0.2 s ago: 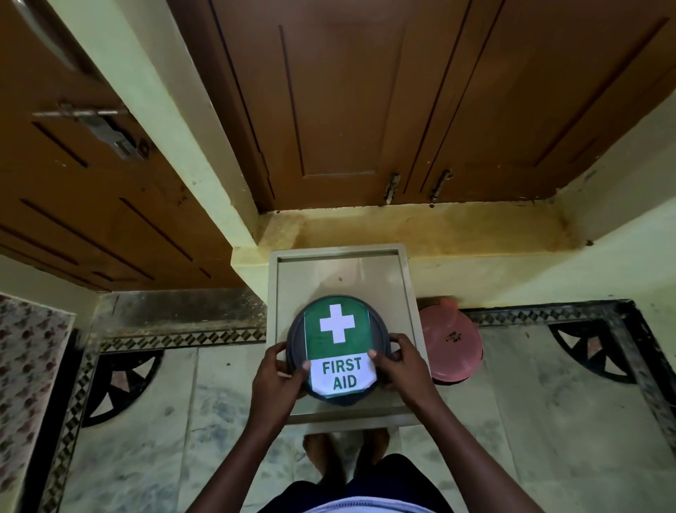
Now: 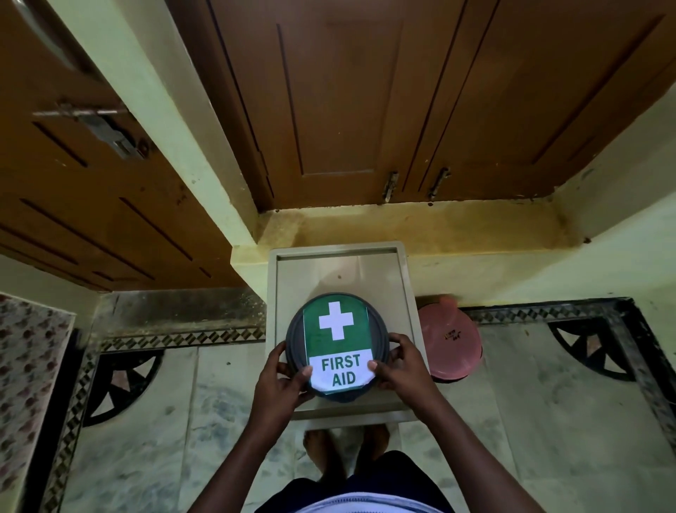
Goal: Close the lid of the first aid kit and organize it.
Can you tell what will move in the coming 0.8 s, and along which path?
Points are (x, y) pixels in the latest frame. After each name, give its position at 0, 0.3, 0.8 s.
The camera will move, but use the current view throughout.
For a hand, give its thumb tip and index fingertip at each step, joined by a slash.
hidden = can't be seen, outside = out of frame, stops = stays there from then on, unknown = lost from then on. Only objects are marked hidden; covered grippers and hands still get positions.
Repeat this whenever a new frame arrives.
round first aid kit with green and white label: (337, 347) (339, 340) (344, 301)
left hand: (311, 368)/(292, 344) (312, 360)/(293, 333) (318, 317)/(303, 299)
right hand: (369, 363)/(383, 338) (373, 357)/(385, 332) (377, 314)/(385, 294)

